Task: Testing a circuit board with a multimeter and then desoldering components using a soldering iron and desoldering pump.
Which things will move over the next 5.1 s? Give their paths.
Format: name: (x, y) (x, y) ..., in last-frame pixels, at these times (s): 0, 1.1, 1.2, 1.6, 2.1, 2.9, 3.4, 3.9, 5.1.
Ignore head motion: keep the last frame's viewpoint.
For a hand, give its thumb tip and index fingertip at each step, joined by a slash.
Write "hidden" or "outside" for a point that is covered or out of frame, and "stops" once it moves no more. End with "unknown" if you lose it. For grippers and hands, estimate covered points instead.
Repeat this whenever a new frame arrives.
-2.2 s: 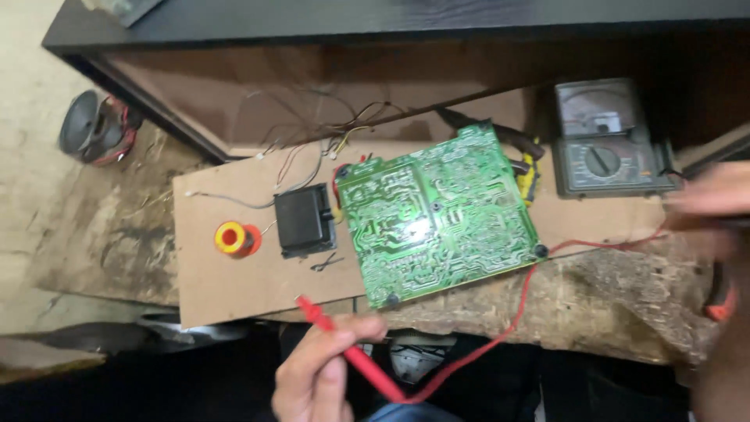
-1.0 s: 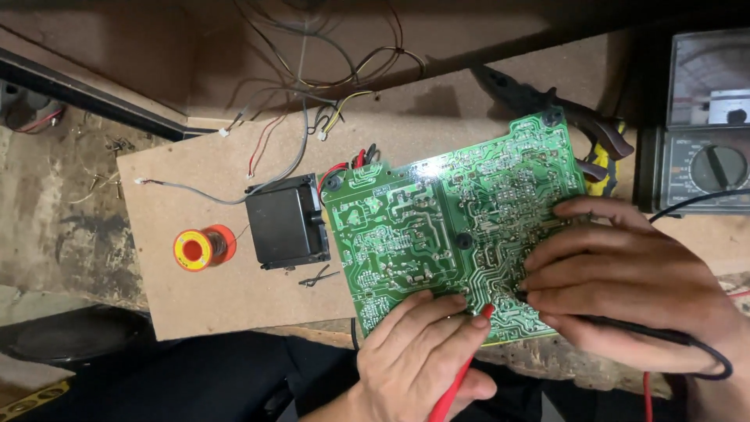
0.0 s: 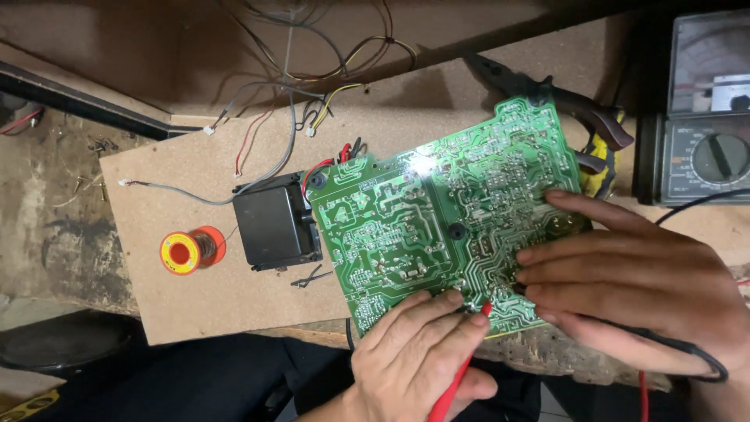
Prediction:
black multimeter probe: (609, 324) (612, 319) (612, 324) (613, 323) (618, 322) (625, 322) (620, 322) (621, 322) (634, 305)
right hand: (553, 326)/(523, 306) (551, 322)/(532, 313) (561, 326)/(535, 321) (550, 321)/(532, 311) (553, 322)/(535, 315) (561, 318)/(541, 313) (552, 317)/(537, 307) (553, 317)/(535, 311) (595, 326)/(567, 295)

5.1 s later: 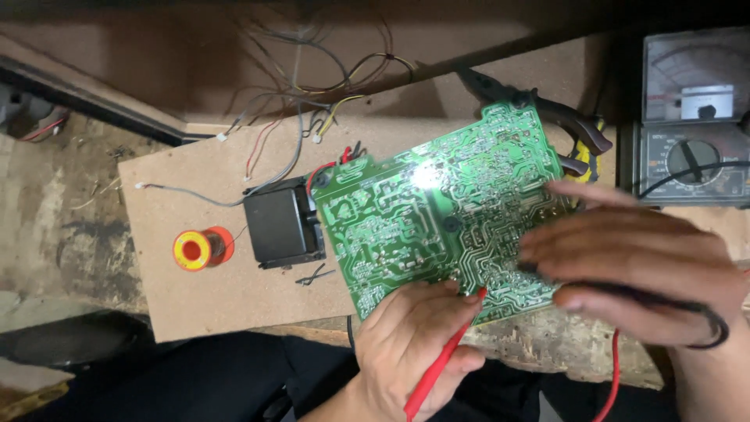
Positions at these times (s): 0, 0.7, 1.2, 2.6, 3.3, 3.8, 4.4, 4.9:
red multimeter probe: (445, 354) (441, 383) (446, 376) stops
black multimeter probe: (604, 287) (589, 325) (585, 334) stops
left hand: (474, 360)/(472, 307) (481, 374)/(483, 351) (488, 367)/(488, 345) (491, 364)/(490, 342) (490, 363)/(490, 341) stops
right hand: (570, 307)/(545, 281) (547, 325)/(538, 301) (540, 329)/(537, 317) (540, 335)/(531, 320) stops

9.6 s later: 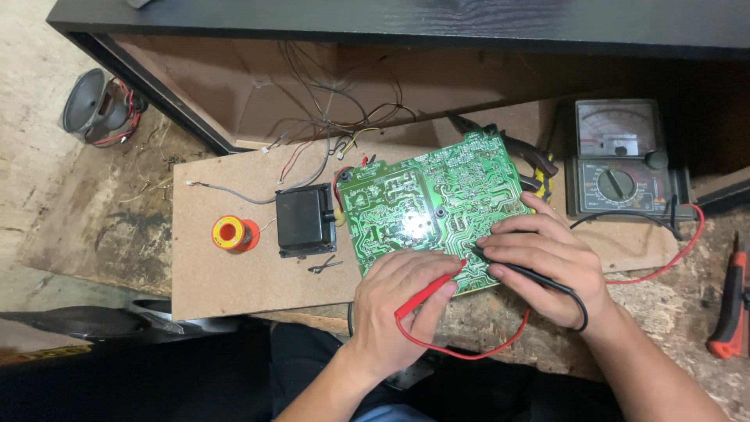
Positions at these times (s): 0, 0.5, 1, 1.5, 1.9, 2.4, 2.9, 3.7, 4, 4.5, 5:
black multimeter probe: (523, 271) (522, 271) (525, 270) (531, 277) (528, 276) (527, 276) (537, 282) stops
right hand: (489, 267)/(484, 257) (489, 268)/(484, 257) (492, 269)/(487, 258) (498, 275)/(491, 269) (495, 276)/(489, 269) (495, 275)/(488, 266) (500, 279)/(494, 276) (500, 284)/(492, 284) stops

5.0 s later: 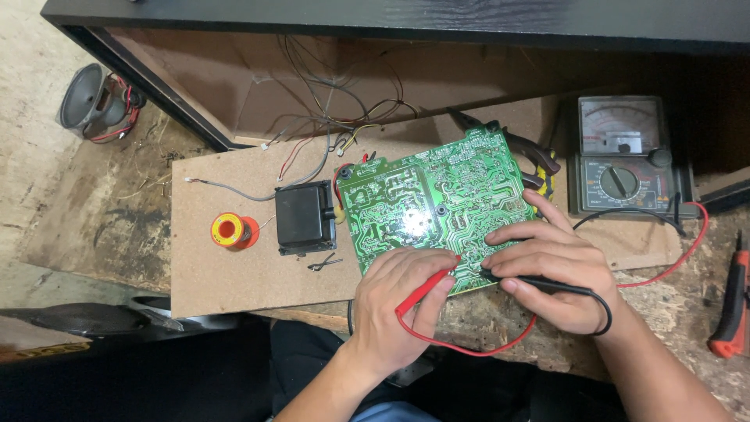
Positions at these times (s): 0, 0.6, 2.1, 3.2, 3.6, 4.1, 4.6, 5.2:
black multimeter probe: (538, 281) (533, 273) stops
right hand: (500, 280)/(495, 281) (501, 278)/(495, 260) (501, 267)/(494, 261) (499, 261)/(493, 258) (496, 264)/(492, 259) (501, 261)/(495, 260) (499, 265)/(494, 261) (503, 261)/(495, 259)

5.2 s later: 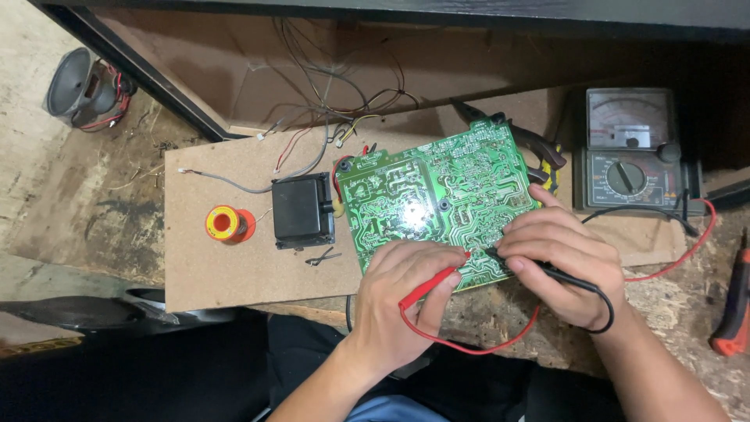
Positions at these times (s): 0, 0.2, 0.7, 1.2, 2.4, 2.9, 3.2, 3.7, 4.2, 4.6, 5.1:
black multimeter probe: (544, 268) (545, 269) (541, 274) (539, 276) (553, 277) (549, 272) (545, 271) (538, 269) (545, 266) (556, 281) (564, 284)
right hand: (508, 258)/(499, 256) (507, 260)/(498, 257) (504, 269)/(496, 263) (498, 267)/(492, 263) (506, 267)/(499, 264) (508, 267)/(499, 261) (510, 264)/(501, 259) (503, 266)/(495, 259) (505, 265)/(499, 257) (506, 275)/(499, 270) (517, 274)/(509, 277)

